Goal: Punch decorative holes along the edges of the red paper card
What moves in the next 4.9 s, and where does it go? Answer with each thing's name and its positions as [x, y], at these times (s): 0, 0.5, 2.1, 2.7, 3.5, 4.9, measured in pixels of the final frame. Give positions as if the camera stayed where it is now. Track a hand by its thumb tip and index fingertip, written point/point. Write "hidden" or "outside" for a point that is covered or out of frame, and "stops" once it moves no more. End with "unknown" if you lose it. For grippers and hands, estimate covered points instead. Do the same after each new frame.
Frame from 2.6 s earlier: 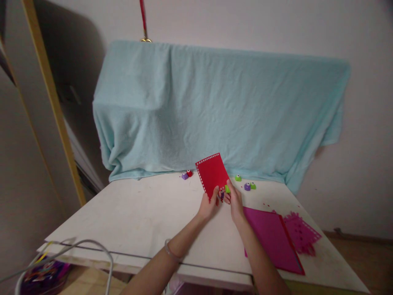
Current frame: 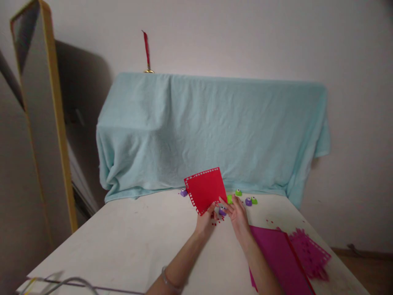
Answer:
red paper card: [206, 190] [211, 184] [199, 190] [200, 190] [200, 190] [216, 191]
green craft punch: [230, 199] [232, 199] [240, 198] [231, 207] [230, 210] [227, 213]
right hand: [233, 197]/[232, 198] [236, 197]/[234, 195] [236, 198]/[236, 198] [227, 208]/[229, 203] [228, 212]/[226, 207] [229, 199]/[229, 204]

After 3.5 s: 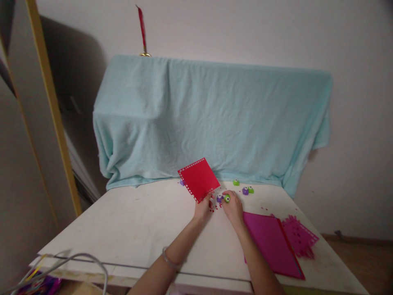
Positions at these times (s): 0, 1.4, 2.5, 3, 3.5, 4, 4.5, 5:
red paper card: [199, 179] [215, 181] [176, 181] [191, 176] [196, 177] [201, 180] [204, 181] [206, 181]
red craft punch: [189, 179] [189, 179] [189, 179] [196, 178] [203, 177] [226, 192] [224, 195] [223, 195]
right hand: [225, 200]/[223, 195] [226, 188]/[226, 192] [221, 194]/[219, 196] unknown

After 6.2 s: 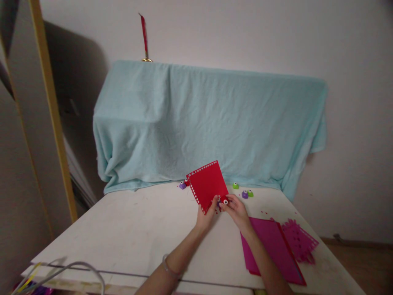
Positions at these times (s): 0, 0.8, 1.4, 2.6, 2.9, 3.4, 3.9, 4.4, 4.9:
red paper card: [207, 184] [208, 184] [209, 185] [214, 188] stops
left hand: [217, 197]/[215, 193] [217, 197]/[216, 193] [218, 198]/[217, 193] [221, 202]/[222, 201] [221, 202]/[222, 203] [221, 203]/[222, 205] [221, 204]/[221, 208] [222, 204]/[221, 210] [229, 204]/[230, 216]
right hand: [221, 205]/[225, 198] [221, 205]/[225, 198] [225, 202]/[226, 196] stops

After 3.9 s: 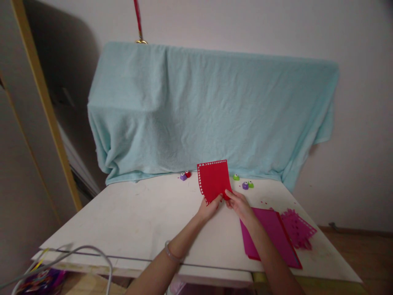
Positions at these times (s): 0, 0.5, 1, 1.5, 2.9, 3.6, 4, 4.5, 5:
left hand: [222, 194]/[222, 199] [222, 195]/[222, 200] [229, 194]/[230, 206] [231, 198]/[230, 210] [218, 189]/[221, 203] [218, 185]/[222, 203] [217, 185]/[222, 201] [216, 187]/[220, 201] [217, 189]/[220, 200]

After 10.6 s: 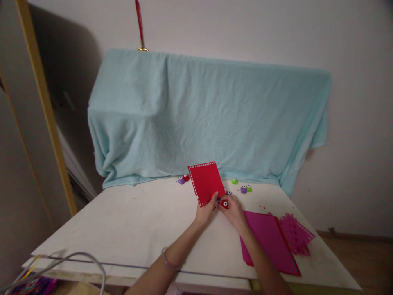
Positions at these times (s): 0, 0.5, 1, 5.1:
red craft punch: [225, 203] [224, 204] [224, 204] [221, 194]
right hand: [221, 204]/[221, 201] [221, 205]/[221, 201] [219, 205]/[221, 202] [223, 195]/[220, 193]

